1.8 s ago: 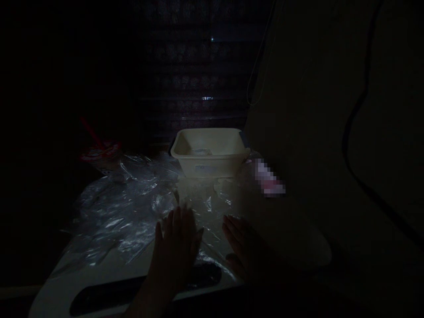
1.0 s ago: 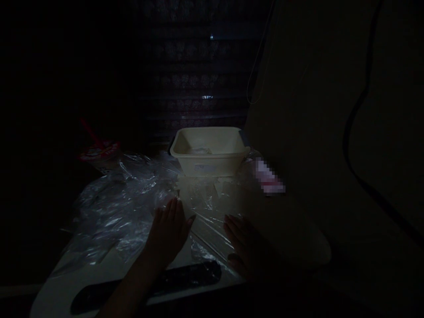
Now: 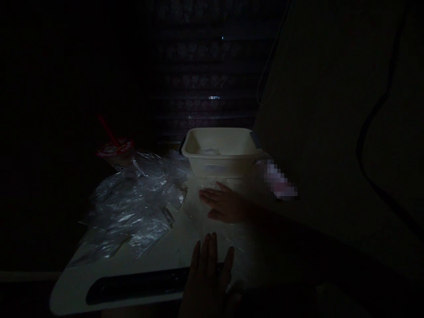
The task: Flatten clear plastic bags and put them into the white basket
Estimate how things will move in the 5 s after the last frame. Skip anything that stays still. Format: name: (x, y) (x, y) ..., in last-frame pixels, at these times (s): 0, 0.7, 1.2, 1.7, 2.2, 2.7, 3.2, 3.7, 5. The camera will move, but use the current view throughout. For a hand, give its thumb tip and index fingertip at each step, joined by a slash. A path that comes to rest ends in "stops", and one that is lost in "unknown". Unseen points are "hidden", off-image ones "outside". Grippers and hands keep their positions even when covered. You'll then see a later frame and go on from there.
clear plastic disposable glove: (215, 227) (220, 227) (220, 229) (220, 228) (221, 229) stops
left hand: (236, 289)/(235, 250) (252, 300)/(247, 253) (239, 285)/(248, 264) (241, 285)/(249, 264) (241, 288)/(249, 265) (244, 289)/(257, 271) (249, 293)/(249, 257) (255, 291)/(260, 272) (237, 247)/(240, 226)

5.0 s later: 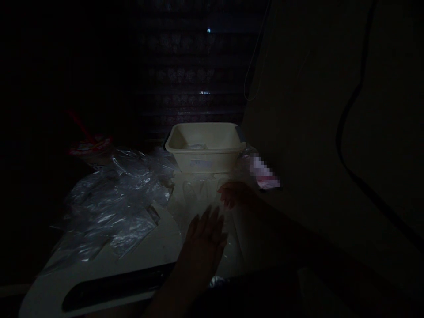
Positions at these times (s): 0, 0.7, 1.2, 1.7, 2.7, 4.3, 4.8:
left hand: (222, 240)/(226, 219) (219, 235)/(221, 215) (218, 230)/(217, 211) (216, 229)/(216, 210) (221, 226)/(224, 211) (177, 294)/(188, 273) (187, 244)/(189, 224)
right hand: (222, 193)/(219, 197) (270, 198)/(266, 201) (262, 201)/(256, 191) (225, 216)/(224, 194) (226, 220)/(227, 195) (174, 200)/(173, 202) (184, 198)/(175, 199)

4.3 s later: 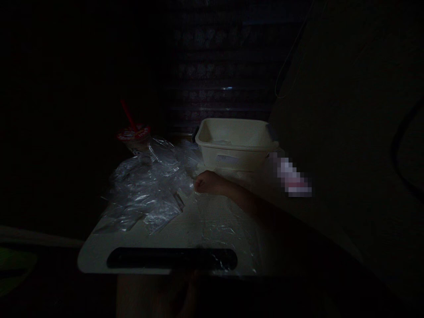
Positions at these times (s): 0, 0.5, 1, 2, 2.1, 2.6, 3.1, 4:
left hand: (199, 276)/(208, 260) (209, 233)/(211, 215) (205, 234)/(210, 219) (206, 211)/(210, 197) (206, 212)/(208, 198) (209, 221)/(211, 201) (209, 224)/(215, 204) (203, 282)/(222, 263)
right hand: (197, 190)/(196, 192) (208, 189)/(200, 189) (223, 198)/(218, 201) (229, 201)/(219, 203) (231, 200)/(221, 203) (213, 225)/(210, 201) (230, 203)/(222, 189) (247, 263)/(237, 252)

